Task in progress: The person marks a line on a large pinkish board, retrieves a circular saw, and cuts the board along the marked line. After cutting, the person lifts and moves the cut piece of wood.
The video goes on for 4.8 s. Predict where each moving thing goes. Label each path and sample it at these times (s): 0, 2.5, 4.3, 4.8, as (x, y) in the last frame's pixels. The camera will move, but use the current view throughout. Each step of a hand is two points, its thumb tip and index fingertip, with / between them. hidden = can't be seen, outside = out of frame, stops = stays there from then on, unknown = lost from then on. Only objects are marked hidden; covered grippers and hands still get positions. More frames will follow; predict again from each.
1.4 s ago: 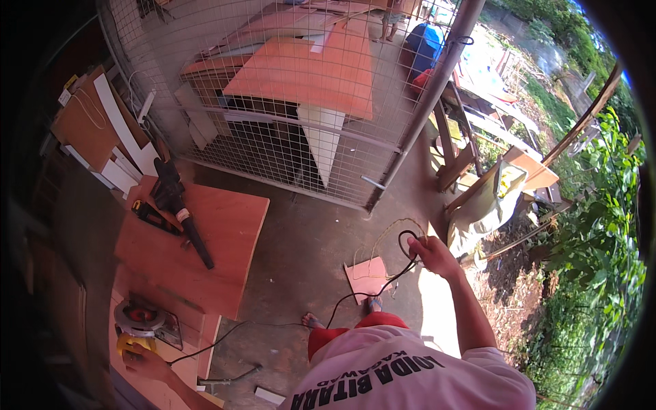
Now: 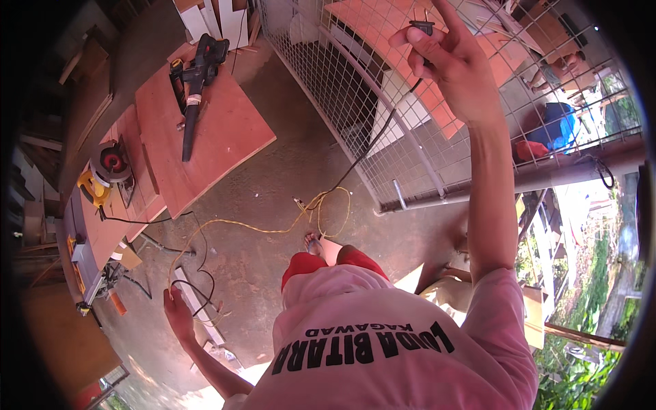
yellow and black extension cord: (308, 208) (257, 116) hidden hidden
left hand: (174, 287)/(175, 289) (177, 174)/(188, 160) (281, 357)/(283, 357) (286, 123)/(268, 120)
right hand: (417, 29)/outside (280, 7)/(236, 7) unknown

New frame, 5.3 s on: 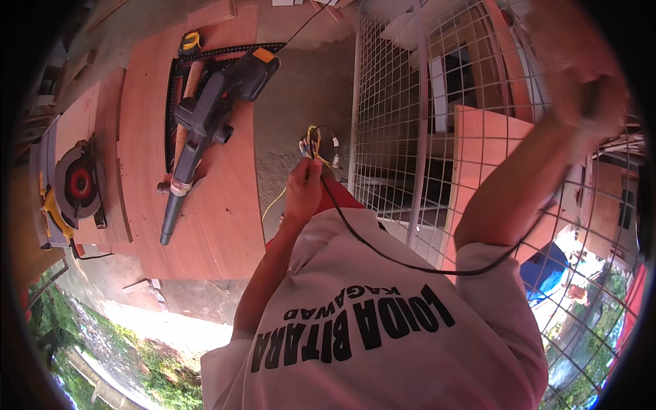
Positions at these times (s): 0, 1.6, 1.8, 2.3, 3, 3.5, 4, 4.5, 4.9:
yellow and black extension cord: (318, 159) (310, 54) (314, 50) (316, 48) (327, 16) (327, 7) (310, 21) (226, 158) (226, 158)
left hand: (317, 164)/(317, 178) (275, 139)/(268, 139) (280, 125)/(269, 127) (295, 121)/(283, 123) outside outside outside unknown

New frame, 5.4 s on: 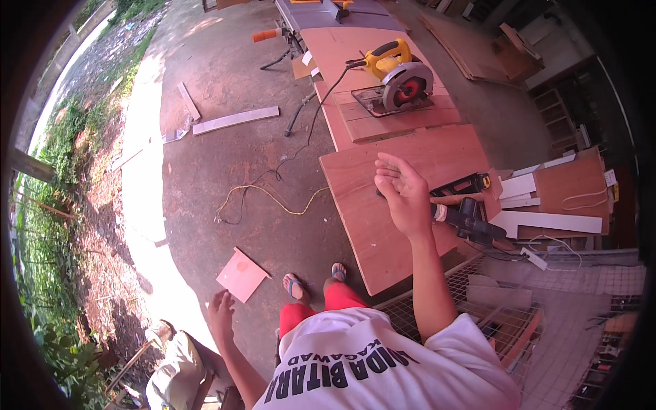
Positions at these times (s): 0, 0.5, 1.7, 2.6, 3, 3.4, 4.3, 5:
yellow and gray circular saw: (398, 79) (408, 81) (256, 95) (76, 248) (99, 318) outside outside outside
left hand: (227, 293)/(226, 289) (191, 251)/(187, 243) (253, 51)/(269, 57) (70, 257)/(83, 260) (96, 334)/(109, 332) outside outside outside
right hand: (385, 174)/(385, 153) (372, 56)/(385, 65) (230, 92)/(267, 81) (72, 223)/(70, 239) (88, 301)/(90, 313) outside outside outside

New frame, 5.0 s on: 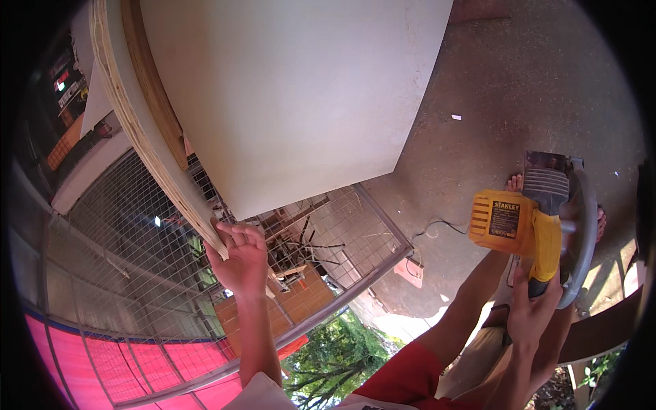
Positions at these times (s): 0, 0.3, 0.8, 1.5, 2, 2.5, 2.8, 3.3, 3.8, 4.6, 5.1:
yellow and gray circular saw: (538, 225) (536, 209) (542, 202) (449, 351) (296, 361) (294, 346) (338, 362) (345, 348) (340, 341) (272, 348) (272, 300)
large pinkish notched plywood board: (138, 113) (134, 149) (182, 136) (252, 90) (288, 96) (281, 103) (297, 108) (307, 62) (311, 110) (317, 141) (319, 154)
left hand: (204, 242)/(211, 218) (225, 247)/(229, 220) (232, 244)/(237, 225) (286, 254)/(292, 258) (282, 239)/(300, 238) (283, 251)/(302, 250) (308, 262)/(331, 264) (308, 265)/(326, 260) (301, 277)/(317, 266) (304, 277)/(322, 269) (303, 282)/(319, 274)
right hand: (522, 272)/(537, 249) (530, 249)/(540, 236) (534, 230)/(539, 217) (437, 383)/(465, 370) (293, 404)/(302, 400) (294, 377)/(303, 366) (337, 394)/(350, 380) (342, 369)/(365, 354) (344, 375)/(360, 361) outside (285, 380)/(268, 358)

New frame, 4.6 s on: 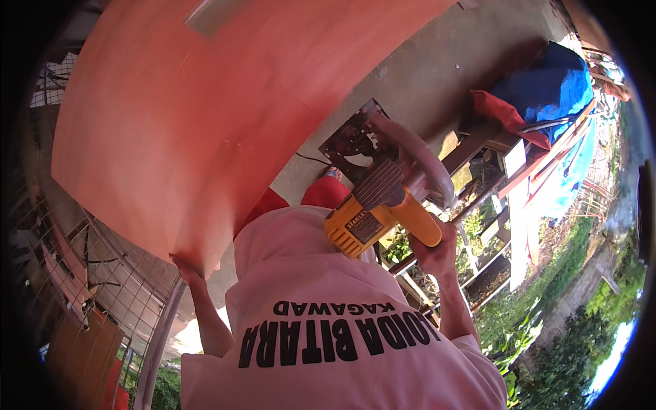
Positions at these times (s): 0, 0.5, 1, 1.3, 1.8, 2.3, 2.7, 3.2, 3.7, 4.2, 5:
yellow and gray circular saw: (384, 184) (348, 172) (357, 167) (392, 181) (386, 190) (366, 178) (354, 171) (345, 165) (341, 164) stops
large pinkish notched plywood board: (205, 102) (199, 116) (245, 56) stops
left hand: (168, 257)/(175, 248) (170, 261)/(174, 254) (321, 172)/(305, 148) (417, 191)/(425, 154) (399, 198)/(409, 172) (350, 141)/(349, 134) (329, 172)/(340, 120) (323, 154)/(341, 107) (327, 158)/(327, 108) (319, 154)/(327, 105) (320, 154)/(326, 107)
right hand: (413, 233)/(411, 219) (379, 223)/(378, 200) (362, 228)/(365, 200) (356, 234)/(351, 213) (346, 237)/(345, 219) (346, 237)/(346, 217) (336, 233)/(339, 207) (328, 227)/(330, 192) (326, 224)/(325, 191) (314, 217)/(321, 192) (315, 212)/(322, 195)

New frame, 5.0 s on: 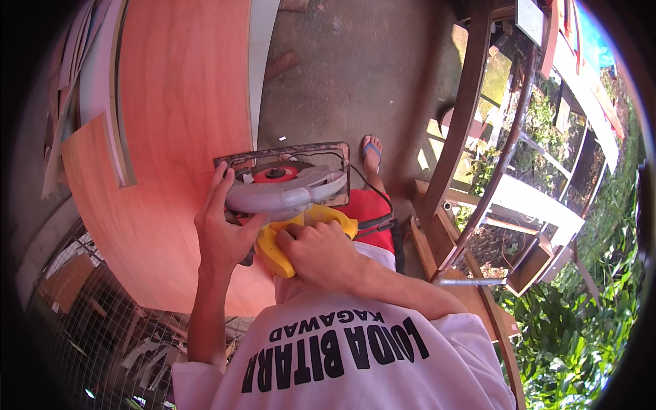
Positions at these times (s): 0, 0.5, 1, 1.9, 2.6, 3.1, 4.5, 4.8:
left hand: (262, 211)/(231, 171) (258, 211)/(230, 168) (262, 210)/(232, 170) (265, 211)/(240, 171) (257, 213)/(238, 170) (256, 213)/(236, 172) (246, 212)/(229, 171) (246, 213)/(227, 170)
right hand: (291, 263)/(291, 241) (293, 257)/(290, 241) (291, 260)/(293, 242) (294, 261)/(295, 242) (294, 261)/(292, 245) (292, 267)/(289, 247) (288, 272)/(282, 248) (285, 271)/(277, 249)

